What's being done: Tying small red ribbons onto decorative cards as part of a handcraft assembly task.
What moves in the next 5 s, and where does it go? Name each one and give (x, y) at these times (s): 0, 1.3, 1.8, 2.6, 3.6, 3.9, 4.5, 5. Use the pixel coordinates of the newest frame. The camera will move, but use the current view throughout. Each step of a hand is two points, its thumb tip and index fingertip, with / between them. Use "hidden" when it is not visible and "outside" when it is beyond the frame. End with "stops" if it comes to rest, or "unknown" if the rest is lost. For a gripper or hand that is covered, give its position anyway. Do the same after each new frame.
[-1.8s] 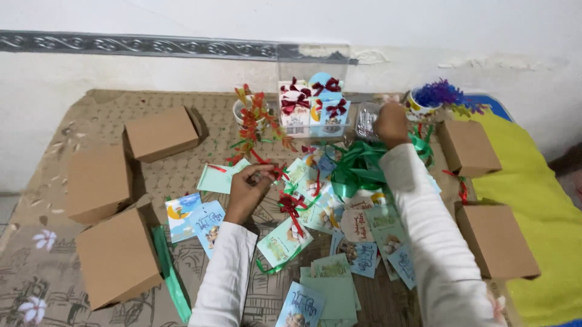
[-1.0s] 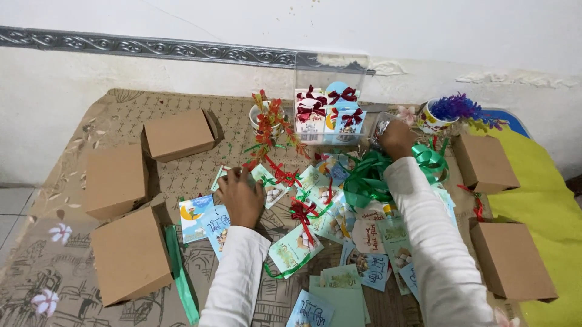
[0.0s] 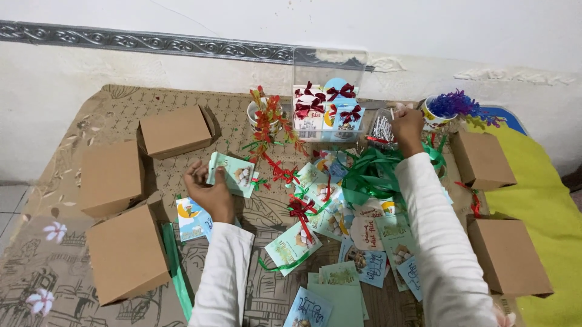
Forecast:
mint green decorative card: (232, 174) (287, 183) (270, 184) (270, 184) (291, 190) (285, 193) (286, 175) (297, 191)
dark red ribbon bow: (285, 174) (285, 174) (285, 174) (300, 180) (292, 166) (288, 165) (290, 172) (294, 167)
small white twist tie: (393, 114) hidden hidden hidden (310, 163) (309, 162) (306, 160) (304, 158)
left hand: (221, 168)/(197, 162) (288, 168)/(267, 144) (266, 166)/(256, 155) (260, 172)/(260, 166) (280, 170)/(280, 171) (281, 168)/(281, 169) (273, 165)/(275, 157) (297, 177)/(292, 168)
right hand: (396, 116)/(393, 120) (296, 163)/(294, 167) (305, 174)/(305, 178) (300, 176)/(301, 177) (312, 163)/(308, 157) (288, 175)/(288, 166) (298, 171)/(295, 168) (304, 169)/(301, 165)

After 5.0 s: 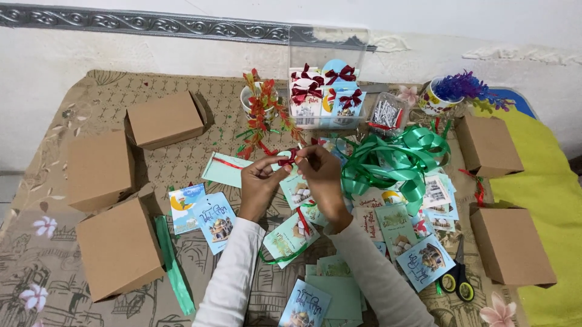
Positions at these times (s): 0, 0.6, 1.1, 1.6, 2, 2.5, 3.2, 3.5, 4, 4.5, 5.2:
mint green decorative card: (293, 183) (288, 178) (282, 178) (284, 182) stops
small white twist tie: (300, 148) (296, 149) (300, 148) (298, 160) (293, 166) (284, 156) (282, 160) (280, 163) hidden hidden hidden
left hand: (292, 168)/(287, 158) (292, 162)/(281, 145) (283, 163)/(274, 152) (279, 164)/(273, 151) (281, 166)/(276, 157) (283, 165)/(276, 155) (284, 163)/(275, 155) (279, 163)/(274, 156) (280, 168)/(277, 162) (284, 168)/(279, 163) (289, 167)/(282, 162)
right hand: (301, 159)/(297, 155) (298, 158)/(297, 154) (301, 161)/(300, 156) (306, 157)/(298, 147) (301, 161)/(299, 156) (294, 167)/(292, 159) (294, 168)/(288, 162) (288, 173)/(289, 160) (290, 170)/(280, 147) (288, 168)/(284, 151) (293, 166)/(288, 161)

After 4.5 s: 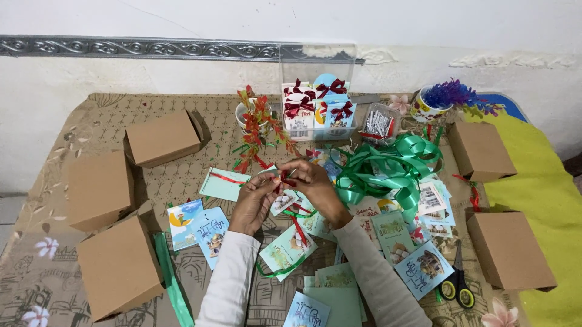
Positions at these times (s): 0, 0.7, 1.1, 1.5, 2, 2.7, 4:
dark red ribbon bow: (285, 179) (283, 173) (282, 175) (282, 175) (278, 173) (288, 173) (292, 167)
left hand: (280, 180)/(275, 175) (284, 179)/(277, 174) (284, 180)/(279, 175) (282, 181)/(280, 179) (275, 177)/(277, 176) (271, 178)/(262, 172) (283, 179)/(272, 169)
right hand: (283, 180)/(279, 164) (288, 178)/(283, 172) (284, 179)/(279, 174) (287, 180)/(284, 175) (285, 181)/(281, 180) (294, 177)/(291, 172) (288, 170)/(293, 167)

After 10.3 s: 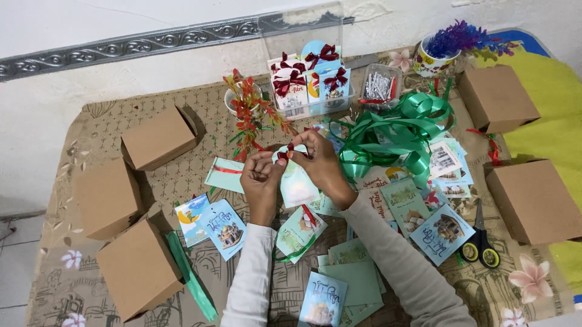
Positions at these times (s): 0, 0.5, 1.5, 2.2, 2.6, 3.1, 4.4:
mint green decorative card: (296, 180) (298, 182) (290, 180) (285, 180) stops
dark red ribbon bow: (286, 154) (285, 155) (281, 157) (277, 158) (278, 158) (272, 157) (271, 155)
left hand: (282, 160)/(270, 153) (284, 159)/(272, 151) (276, 161)/(266, 153) (275, 159)/(261, 149) (276, 159)/(262, 149) (270, 159)/(258, 150) (272, 160)/(261, 152)
right hand: (291, 152)/(293, 142) (289, 153)/(296, 139) (295, 156)/(283, 145) (282, 158)/(276, 152) (283, 156)/(274, 148) (272, 159)/(271, 153) (284, 158)/(273, 149)

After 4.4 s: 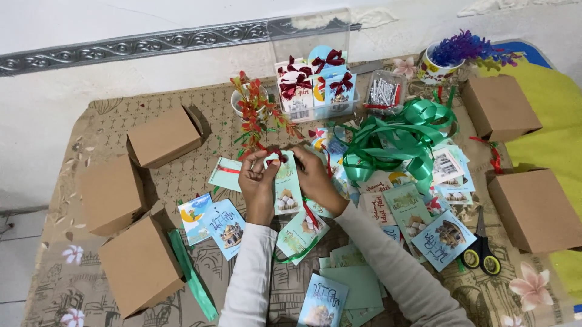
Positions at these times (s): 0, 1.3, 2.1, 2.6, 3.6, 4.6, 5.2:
left hand: (277, 161)/(266, 152) (274, 162)/(263, 158) (274, 162)/(264, 159) (276, 162)/(264, 157) (272, 161)/(256, 160) (283, 157)/(268, 153) (283, 159)/(263, 149)
right hand: (289, 159)/(278, 150) (289, 162)/(282, 162) (287, 167)/(278, 161) (286, 158)/(282, 158) (277, 164)/(274, 157) (281, 161)/(285, 150) (284, 161)/(287, 149)

